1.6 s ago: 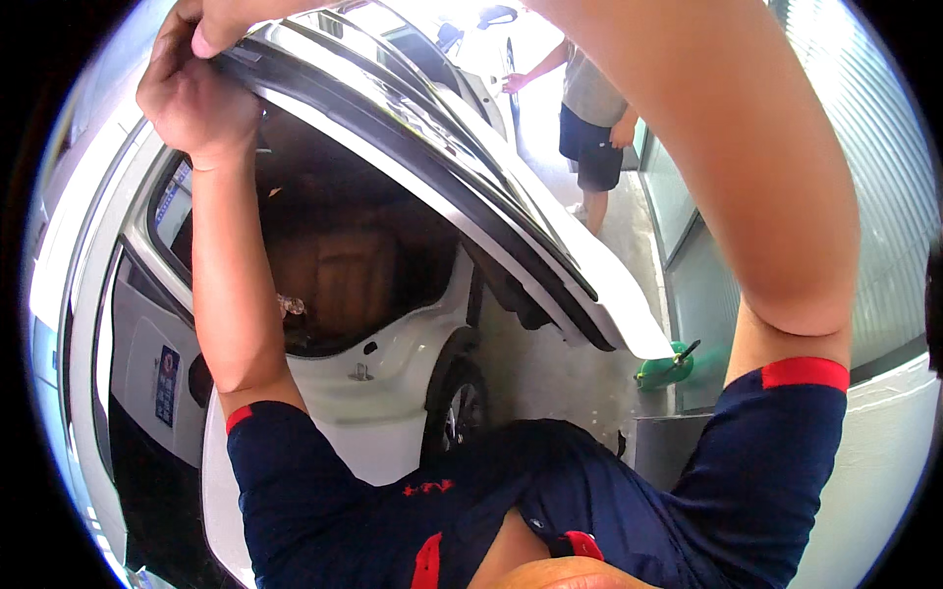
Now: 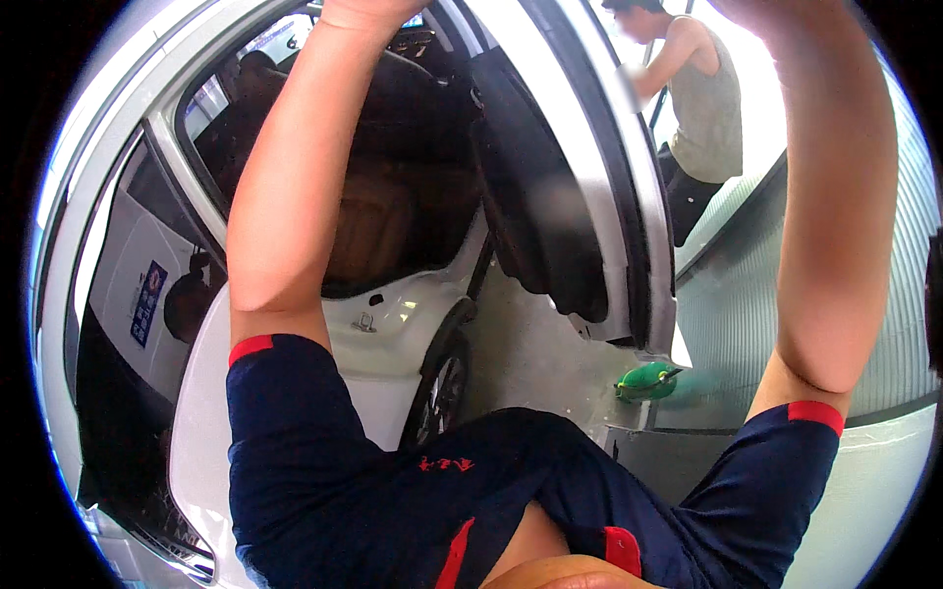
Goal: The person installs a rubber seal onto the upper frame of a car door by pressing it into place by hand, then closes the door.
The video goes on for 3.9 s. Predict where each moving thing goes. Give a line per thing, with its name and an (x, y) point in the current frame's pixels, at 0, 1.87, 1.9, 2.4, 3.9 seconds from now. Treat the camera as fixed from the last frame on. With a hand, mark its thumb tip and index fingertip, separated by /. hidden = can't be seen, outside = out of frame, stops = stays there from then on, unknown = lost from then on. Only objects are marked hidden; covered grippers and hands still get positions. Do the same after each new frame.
white rear car door: (582, 184) (560, 147) (565, 144) (570, 122) (586, 18)

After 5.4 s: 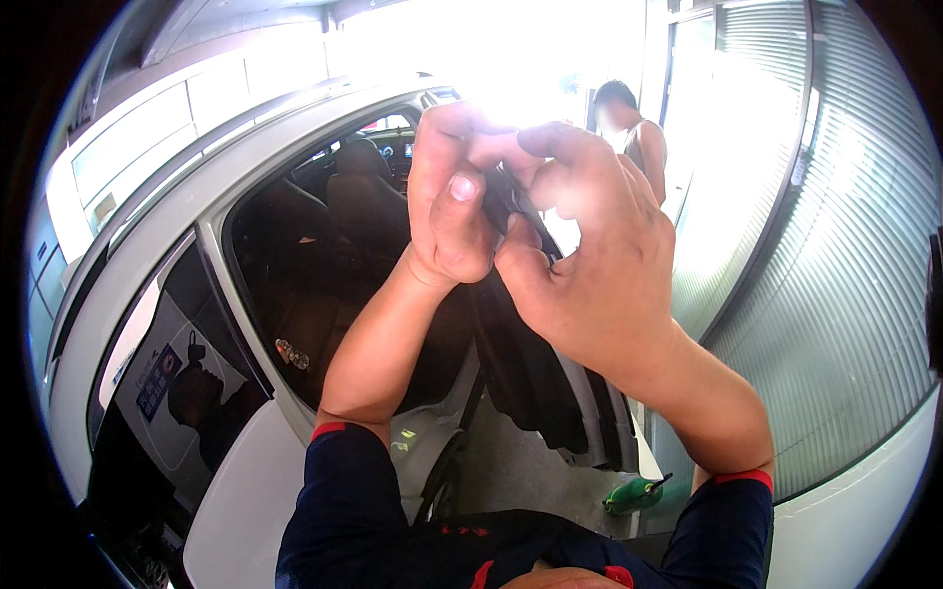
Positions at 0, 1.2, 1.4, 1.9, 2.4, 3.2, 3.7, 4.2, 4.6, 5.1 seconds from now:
white rear car door: (548, 361) (561, 371) (572, 355) (588, 307) (598, 289) (611, 282) (607, 289) (595, 299) (600, 310) (586, 347)
left hand: (465, 174)/(523, 138) (462, 171)/(501, 123) (459, 183)/(493, 121) (415, 166)/(491, 108) (417, 173)/(494, 112) (436, 176)/(499, 126) (427, 179)/(497, 121) (406, 170)/(496, 112) (404, 172)/(490, 107) (473, 155)/(533, 104)
right hand: (550, 214)/(540, 153) (548, 250)/(581, 160) (574, 291)/(613, 188) (640, 356)/(673, 280) (644, 352)/(665, 298) (646, 356)/(665, 305) (645, 362)/(662, 314) (644, 366)/(662, 320) (646, 376)/(665, 328) (650, 394)/(670, 348)

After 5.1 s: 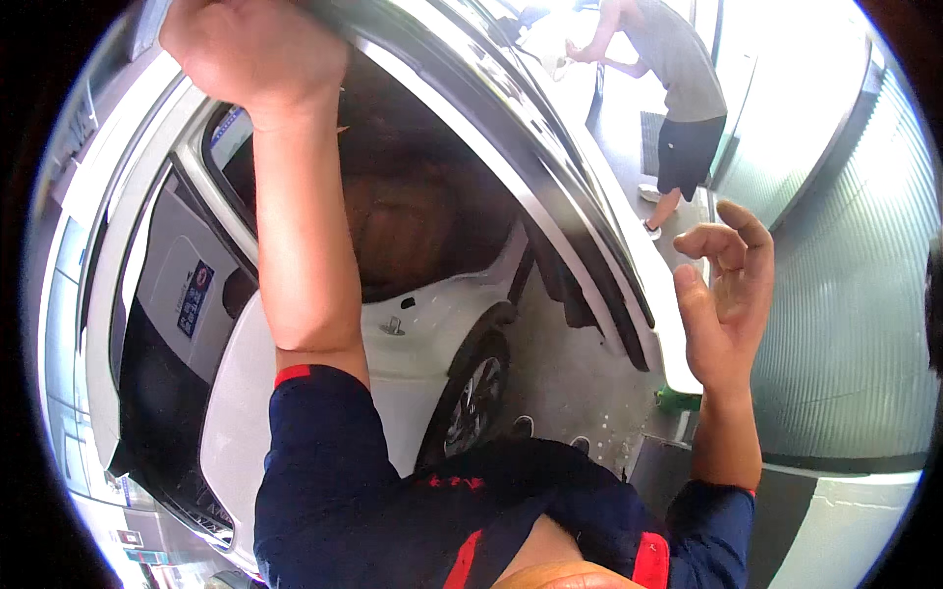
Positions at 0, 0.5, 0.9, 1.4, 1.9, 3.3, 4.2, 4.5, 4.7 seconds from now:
white rear car door: (538, 169) (533, 190) (511, 182) (454, 191) (451, 179) (364, 201) (372, 210) (375, 208) (396, 204)
right hand: (686, 273)/(720, 204) (716, 301)/(762, 236) (714, 290)/(767, 218) (707, 280)/(765, 201) (617, 105)/outside (411, 35)/outside (431, 33)/outside (420, 28)/outside (421, 15)/outside

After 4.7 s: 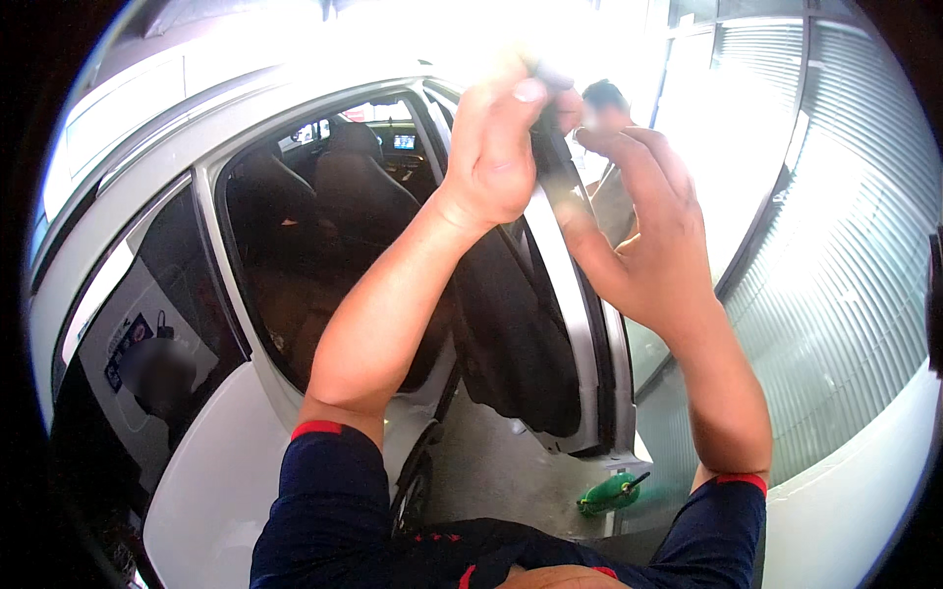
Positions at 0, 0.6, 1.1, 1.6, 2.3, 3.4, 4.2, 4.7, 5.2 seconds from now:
white rear car door: (560, 309) (583, 313) (614, 304) (604, 283) (561, 281) (525, 282) (532, 276) (516, 280) (507, 287)
left hand: (537, 82)/(567, 89) (515, 83)/(552, 81) (505, 75)/(535, 75) (515, 86)/(540, 80) (519, 96)/(550, 79) (530, 90)/(563, 80) (497, 85)/(564, 110) (553, 114)/(568, 86) (569, 98)/(583, 58)
right hand: (585, 204)/(591, 146) (574, 221)/(591, 151) (570, 220)/(576, 154) (588, 164)/(584, 129) (607, 165)/(585, 136) (564, 166)/(599, 157) (563, 155)/(577, 141) (567, 154)/(572, 138) (573, 146)/(592, 148)

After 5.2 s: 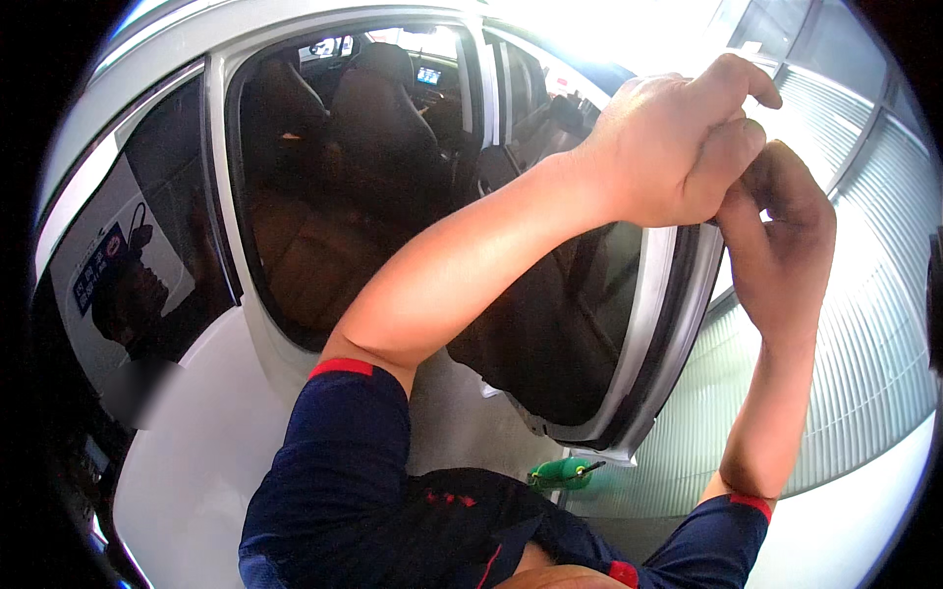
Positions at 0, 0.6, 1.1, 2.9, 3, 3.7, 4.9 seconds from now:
white rear car door: (604, 294) (620, 297) (655, 327) (702, 290) (702, 289) (706, 282) (687, 261)
left hand: (741, 135)/(758, 100) (720, 103)/(731, 109) (708, 111)/(730, 127) (707, 159)/(723, 97) (707, 159)/(722, 96) (715, 175)/(709, 81) (698, 187)/(696, 108)
right hand: (720, 178)/(734, 187) (702, 180)/(722, 180) (696, 189)/(720, 180) (667, 314)/(710, 249) (667, 314)/(709, 249) (666, 314)/(708, 248) (664, 306)/(700, 239)

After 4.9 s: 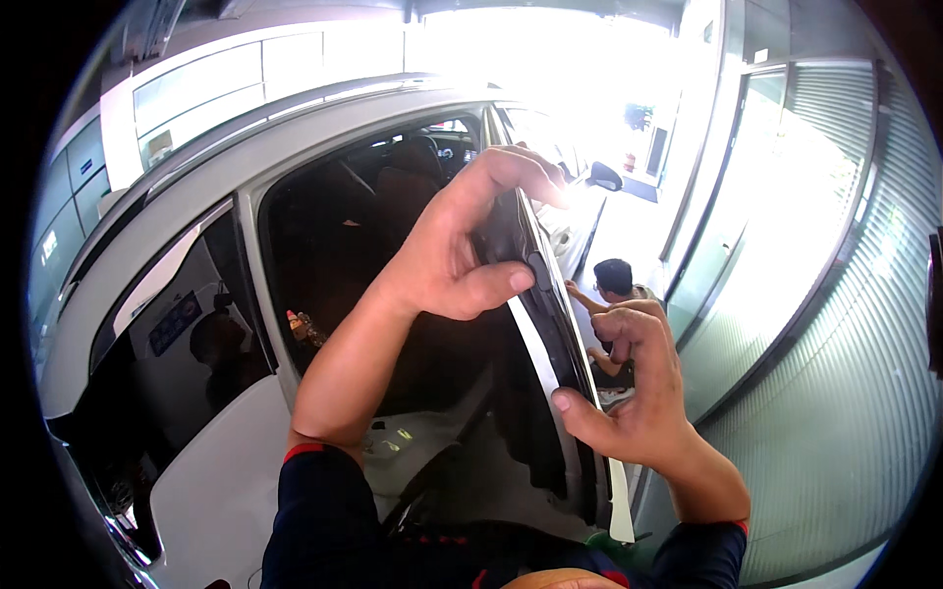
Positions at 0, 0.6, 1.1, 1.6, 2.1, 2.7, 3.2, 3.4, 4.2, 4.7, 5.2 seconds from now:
white rear car door: (557, 353) (569, 361) (578, 356) (573, 363) (539, 392) (518, 383) (488, 378) (488, 372) (480, 366) (475, 369) (471, 371)
left hand: (529, 284)/(544, 190) (531, 284)/(558, 190) (539, 294)/(528, 168) (518, 288)/(533, 201) (546, 288)/(538, 247) (509, 250)/(546, 236) (498, 197)/(535, 218) (524, 199)/(556, 210) (520, 170)/(563, 153) (508, 166)/(557, 150) (501, 161)/(551, 158)
right hand: (563, 395)/(603, 323) (565, 398)/(604, 323) (561, 403)/(593, 325) (561, 401)/(596, 326) (568, 378)/(590, 300) (567, 323)/(572, 271) (596, 287)/(568, 245) (593, 286)/(564, 244) (595, 301)/(545, 211) (586, 305)/(558, 230) (578, 292)/(497, 224)

